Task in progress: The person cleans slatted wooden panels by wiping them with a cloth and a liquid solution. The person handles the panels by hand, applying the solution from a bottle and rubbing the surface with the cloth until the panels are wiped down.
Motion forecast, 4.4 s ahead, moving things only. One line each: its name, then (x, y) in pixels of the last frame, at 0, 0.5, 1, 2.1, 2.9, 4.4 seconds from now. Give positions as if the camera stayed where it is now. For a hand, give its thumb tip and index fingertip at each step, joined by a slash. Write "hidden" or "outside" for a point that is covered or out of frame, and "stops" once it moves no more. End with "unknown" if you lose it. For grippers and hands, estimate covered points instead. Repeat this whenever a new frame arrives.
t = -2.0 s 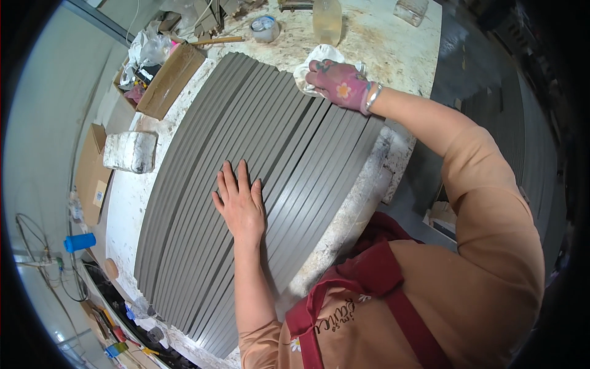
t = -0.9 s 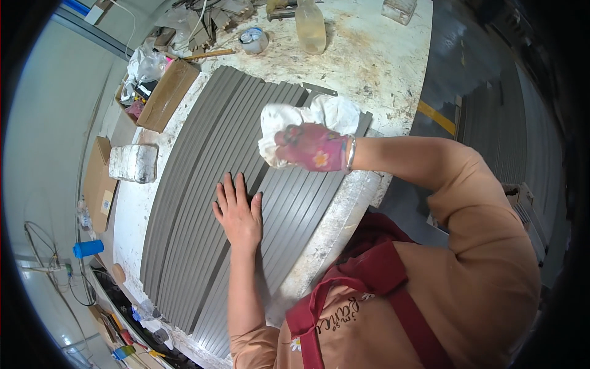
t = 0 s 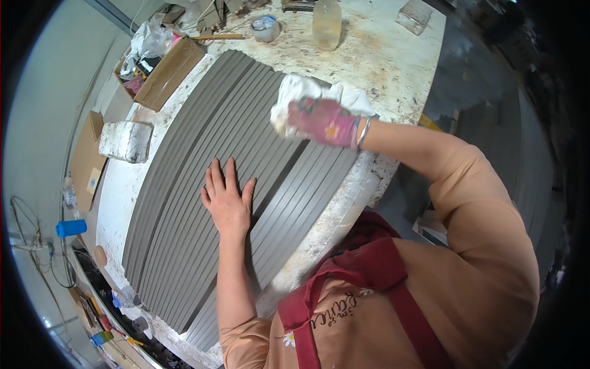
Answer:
white wiping cloth: (309, 101) (308, 112) (319, 106) (316, 89) (172, 242) (300, 104)
bunch of gray wooden slats: (235, 184) (232, 191) (225, 208) (204, 234) (212, 232) (224, 194)
left hand: (249, 183)/(228, 163) (283, 207)/(250, 178) (296, 213)/(267, 183) (125, 248)/(112, 243) (149, 265)/(136, 261) (146, 187)/(143, 185)
right hand: (306, 122)/(294, 115) (301, 140)/(297, 127) (340, 114)/(328, 106) (324, 105)/(317, 97) (182, 273)/(175, 271) (281, 125)/(277, 115)

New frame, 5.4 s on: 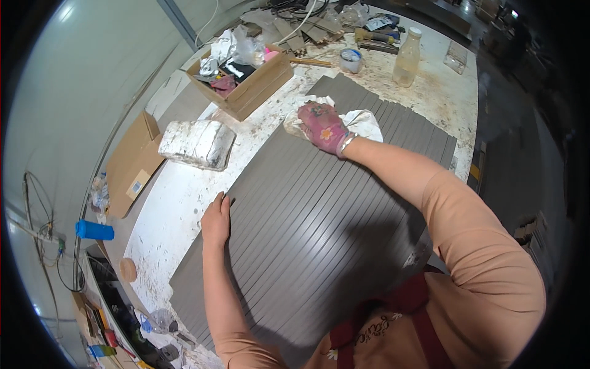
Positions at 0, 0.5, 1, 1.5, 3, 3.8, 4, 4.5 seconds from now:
white wiping cloth: (327, 120) (356, 88) (322, 112) (336, 114) (307, 230) (425, 115) (453, 119) (437, 115)
bunch of gray wooden slats: (309, 217) (309, 226) (308, 217) (306, 235) (312, 209) (302, 213) stops
left hand: (226, 199)/(219, 194) (237, 202)/(227, 200) (228, 207)/(223, 204) (229, 206)/(223, 204) (226, 215)/(215, 208) (217, 216)/(204, 206) (336, 225)/(322, 199) (403, 242)/(384, 209)
right hand: (302, 126)/(302, 116) (363, 69)/(351, 68) (301, 124)/(294, 120) (342, 106)/(329, 92) (313, 255)/(293, 233) (407, 123)/(401, 113) (450, 89)/(440, 93) (427, 112)/(424, 107)

